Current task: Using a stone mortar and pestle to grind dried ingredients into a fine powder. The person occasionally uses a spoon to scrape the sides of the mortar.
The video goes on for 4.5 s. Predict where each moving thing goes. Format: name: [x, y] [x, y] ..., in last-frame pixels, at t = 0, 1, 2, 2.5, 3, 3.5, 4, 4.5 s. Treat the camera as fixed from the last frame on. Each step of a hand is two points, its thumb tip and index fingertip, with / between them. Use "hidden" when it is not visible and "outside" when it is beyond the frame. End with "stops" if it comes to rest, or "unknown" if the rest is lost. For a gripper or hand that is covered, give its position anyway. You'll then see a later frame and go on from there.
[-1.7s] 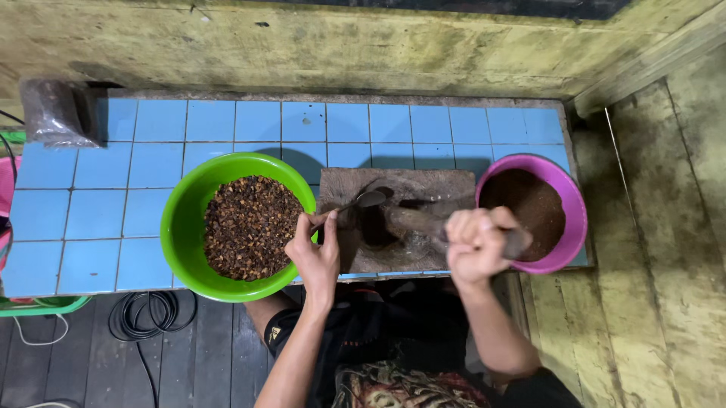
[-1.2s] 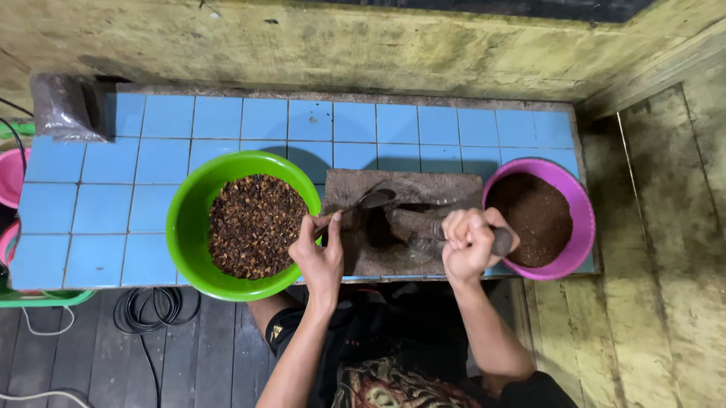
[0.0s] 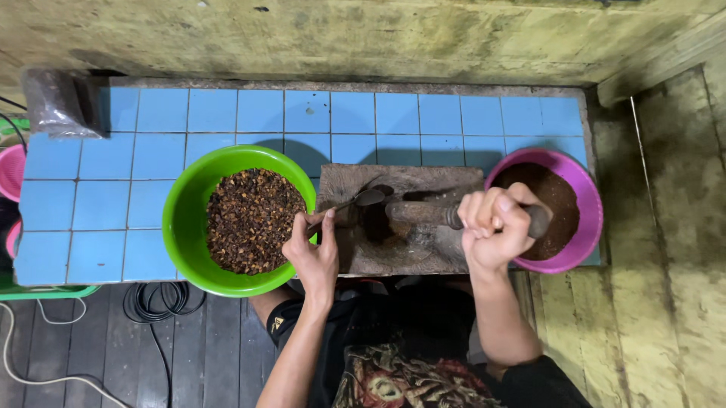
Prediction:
long brown pestle: [463, 215] [412, 219] [460, 224] [436, 212] [431, 216] [442, 217] [455, 216] [428, 218]
right hand: [499, 198]/[502, 226] [407, 197]/[411, 223] [498, 210]/[495, 236] [451, 191]/[453, 218] [441, 192]/[445, 218] [455, 204]/[461, 218] [475, 200]/[479, 222] [431, 197]/[437, 219]

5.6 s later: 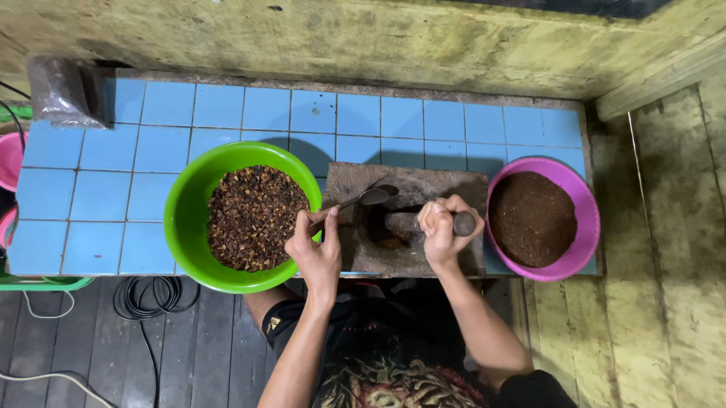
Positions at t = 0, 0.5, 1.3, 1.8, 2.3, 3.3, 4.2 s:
long brown pestle: [428, 222] [439, 222] [442, 232] [432, 228] [452, 223] [440, 229] [451, 221]
right hand: [431, 203]/[436, 226] [455, 206]/[454, 229] [462, 215]/[459, 242] [437, 216]/[443, 222] [481, 208]/[479, 236] [463, 211]/[459, 238] [475, 218]/[480, 243]

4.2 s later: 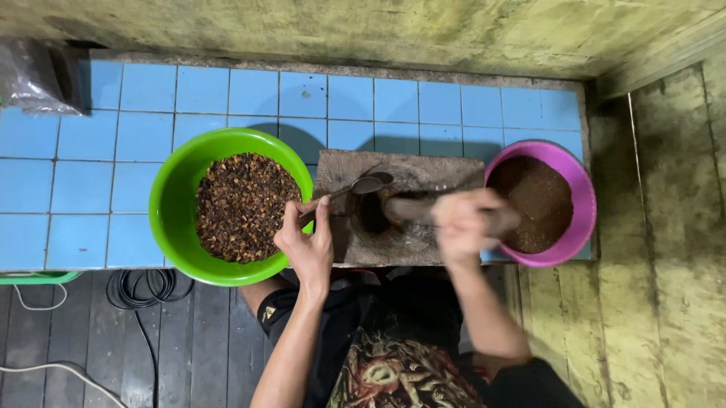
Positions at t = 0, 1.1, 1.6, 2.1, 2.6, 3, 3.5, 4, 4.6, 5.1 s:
long brown pestle: [447, 213] [458, 223] [441, 210] [437, 215] [454, 214] [435, 213] [426, 212] [434, 215] [425, 218] [442, 216]
right hand: [472, 211]/[477, 236] [504, 214]/[498, 238] [466, 187]/[466, 214] [455, 194]/[456, 218] [486, 206]/[480, 226] [454, 194]/[454, 220] [438, 188]/[442, 213] [449, 192]/[451, 219] [431, 207]/[438, 229] [461, 212]/[468, 228]

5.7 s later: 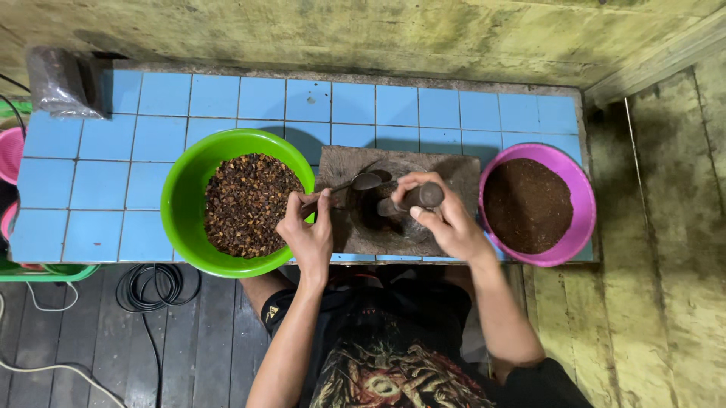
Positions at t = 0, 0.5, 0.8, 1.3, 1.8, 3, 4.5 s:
long brown pestle: [411, 201] [414, 195] [440, 189] [416, 196] [421, 205] [419, 211] [418, 203]
right hand: [407, 210]/[399, 183] [399, 185]/[404, 202] [457, 165]/[456, 184] [419, 168]/[424, 198] [426, 184]/[436, 212] [432, 190]/[432, 216] [419, 185]/[429, 211]

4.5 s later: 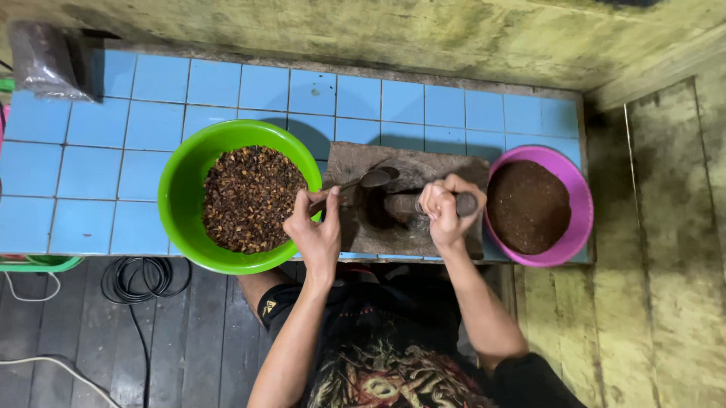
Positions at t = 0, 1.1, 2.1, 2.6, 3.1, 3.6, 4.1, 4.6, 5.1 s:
long brown pestle: [429, 204] [427, 211] [448, 216] [489, 194] [443, 208] [443, 204] [436, 207] [452, 194] [439, 213]
right hand: [431, 186]/[440, 212] [436, 193]/[442, 218] [473, 198]/[476, 226] [536, 177]/[534, 211] [459, 181]/[466, 207] [464, 181]/[463, 207] [443, 185]/[448, 213] [471, 173]/[472, 203] [458, 203]/[453, 226]

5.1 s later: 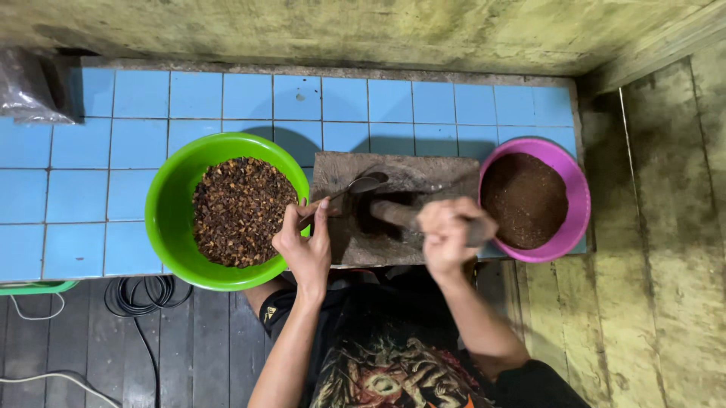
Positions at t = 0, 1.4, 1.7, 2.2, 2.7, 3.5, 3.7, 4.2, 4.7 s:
long brown pestle: [427, 221] [422, 211] [429, 205] [441, 209] [444, 208] [438, 201] stops
metal spoon: [337, 195] [338, 198] [340, 201] [343, 202] [343, 199] [226, 208] [221, 213] [241, 215] [244, 225]
left hand: [321, 202]/[323, 215] [323, 203]/[321, 216] [325, 203]/[323, 216] [327, 202]/[325, 215] [322, 204]/[318, 216] [205, 220]/[202, 231] [206, 219]/[208, 232] [235, 218]/[230, 231] [235, 219]/[233, 231]
right hand: [445, 211]/[442, 234] [427, 188]/[435, 217] [439, 178]/[447, 205] [457, 183]/[460, 209] [466, 182]/[466, 207] [477, 172]/[476, 197] stops

